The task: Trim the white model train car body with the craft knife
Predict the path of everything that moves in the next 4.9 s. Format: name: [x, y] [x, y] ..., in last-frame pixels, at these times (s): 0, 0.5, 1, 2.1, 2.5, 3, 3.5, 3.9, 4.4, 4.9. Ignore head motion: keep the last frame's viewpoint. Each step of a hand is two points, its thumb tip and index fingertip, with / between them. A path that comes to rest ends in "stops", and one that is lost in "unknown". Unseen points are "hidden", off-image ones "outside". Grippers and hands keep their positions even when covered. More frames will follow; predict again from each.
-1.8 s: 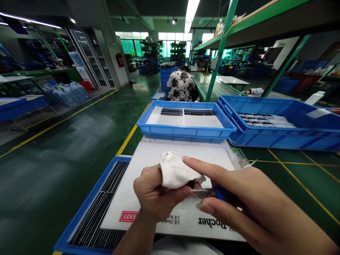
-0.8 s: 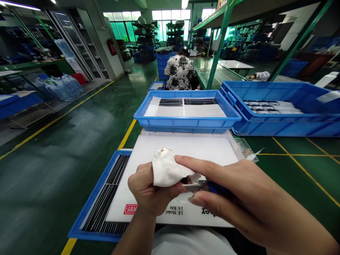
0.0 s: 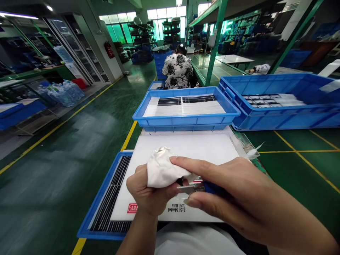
blue-handled craft knife: [205, 187] [205, 187] [202, 186] [195, 187] [194, 189] [195, 188] [195, 189] [197, 187] [196, 187] [199, 188]
left hand: [183, 188]/[180, 174] [180, 192]/[177, 176] [182, 191]/[178, 175] [175, 193]/[172, 178] [175, 193]/[172, 180] [175, 191]/[170, 178] [176, 194]/[172, 180] [177, 191]/[173, 180] [176, 190]/[173, 180] [179, 192]/[176, 180]
right hand: [190, 196]/[171, 167] [190, 197]/[172, 167] [189, 192]/[170, 168] [184, 193]/[165, 170] [182, 194]/[163, 169] [183, 190]/[162, 170] [185, 192]/[164, 172] [186, 191]/[165, 172] [185, 191]/[164, 168] [185, 195]/[167, 173]

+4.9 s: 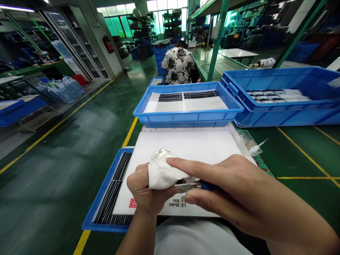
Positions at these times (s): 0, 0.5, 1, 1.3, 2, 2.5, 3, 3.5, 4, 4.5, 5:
right hand: [187, 191]/[169, 169] [190, 189]/[168, 170] [190, 189]/[167, 169] [188, 189]/[166, 170] [187, 189]/[166, 170] [186, 185]/[166, 169] [187, 184]/[167, 169] [186, 187]/[167, 171] [186, 192]/[168, 173] [185, 188]/[166, 172] [183, 189]/[165, 173]

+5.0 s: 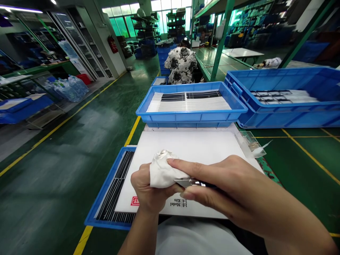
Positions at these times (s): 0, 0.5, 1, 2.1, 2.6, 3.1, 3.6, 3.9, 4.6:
white cloth: [164, 171] [165, 169] [195, 178] [215, 192] [237, 198] [244, 190] hidden hidden hidden
blue-handled craft knife: [199, 183] [199, 180] [221, 189] hidden hidden hidden hidden hidden hidden
long black plastic strip: hidden hidden [182, 183] [187, 190] [203, 195] [212, 184] [224, 177] [227, 168] [227, 167]
left hand: [179, 189]/[176, 178] [179, 186]/[175, 180] [178, 157]/[188, 176] unknown
right hand: [186, 189]/[168, 172] [185, 187]/[167, 171] [195, 165]/[175, 148] unknown

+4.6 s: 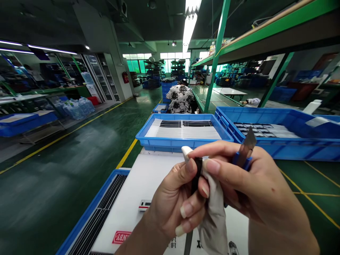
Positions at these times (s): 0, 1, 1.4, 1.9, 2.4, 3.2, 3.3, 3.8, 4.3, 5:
white cloth: [212, 198] [196, 194] [168, 184] [162, 186] [156, 185] [161, 185] stops
blue-handled craft knife: [243, 158] [220, 165] [206, 204] [195, 204] [185, 198] [193, 199] [194, 200] [196, 200] [196, 201] [192, 200]
long black plastic strip: [194, 188] [178, 195] [181, 196] [174, 198] [168, 195] [173, 197] [174, 197] [176, 195] [176, 197] [173, 197]
left hand: [194, 162]/[202, 194] [180, 169]/[194, 197] [188, 196]/[184, 193] [180, 205]/[178, 193] [172, 204]/[167, 189] [173, 204]/[172, 191] [173, 205]/[173, 191] [176, 206]/[175, 190] [177, 207]/[175, 192] [172, 205]/[171, 191]
right hand: [199, 157]/[191, 157] [193, 166]/[181, 152] [189, 212]/[174, 175] [175, 219]/[164, 181] [169, 210]/[159, 179] [173, 212]/[163, 181] [173, 210]/[164, 182] [177, 208]/[167, 181] [176, 208]/[167, 181] [173, 209]/[165, 183]

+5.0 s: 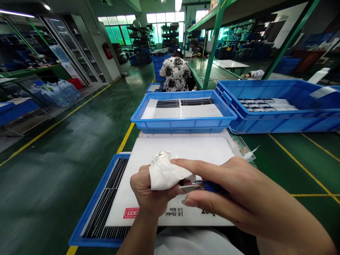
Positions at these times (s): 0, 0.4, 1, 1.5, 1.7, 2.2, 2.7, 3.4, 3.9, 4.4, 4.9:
white cloth: [166, 172] [166, 174] [168, 178] [168, 179] [167, 178] [164, 178] [162, 179] [167, 178] stops
blue-handled craft knife: [206, 186] [206, 187] [210, 193] [209, 192] [208, 194] [203, 191] [202, 192] [208, 192] [210, 192] [212, 195] [208, 194]
long black plastic strip: [181, 183] [182, 184] [184, 189] [184, 190] [183, 189] [180, 189] [177, 190] [183, 193] [185, 193] [186, 195] [183, 194]
left hand: [181, 192]/[178, 176] [182, 192]/[179, 177] [184, 198]/[183, 182] [182, 197]/[180, 180] [182, 199]/[180, 182] [180, 198]/[177, 180] [179, 199]/[175, 183] [181, 196]/[179, 183] [184, 193]/[183, 186] [184, 197]/[179, 193] [181, 197]/[176, 191]
right hand: [184, 198]/[169, 168] [183, 198]/[170, 173] [186, 205]/[173, 176] [187, 205]/[172, 175] [185, 207]/[171, 175] [182, 205]/[168, 177] [179, 207]/[166, 176] [185, 199]/[170, 175] [190, 201]/[173, 174] [190, 201]/[173, 176] [186, 202]/[170, 174]

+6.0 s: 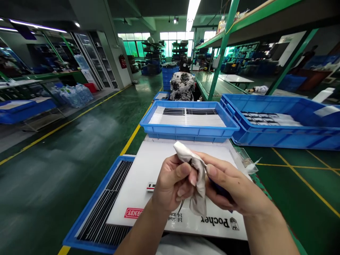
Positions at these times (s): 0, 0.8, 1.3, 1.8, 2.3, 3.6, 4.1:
white cloth: [197, 174] [225, 172] [233, 175] hidden hidden hidden [251, 185]
blue-handled craft knife: [220, 190] [269, 148] [286, 139] hidden hidden hidden hidden
long black plastic strip: [186, 186] [199, 165] [205, 160] [234, 174] [230, 179] [221, 170] [213, 168]
left hand: [188, 164]/[193, 176] [197, 141]/[207, 179] [203, 136]/[207, 178] [230, 144]/[245, 198] unknown
right hand: [205, 165]/[180, 154] [213, 150]/[193, 128] [218, 143]/[195, 124] unknown

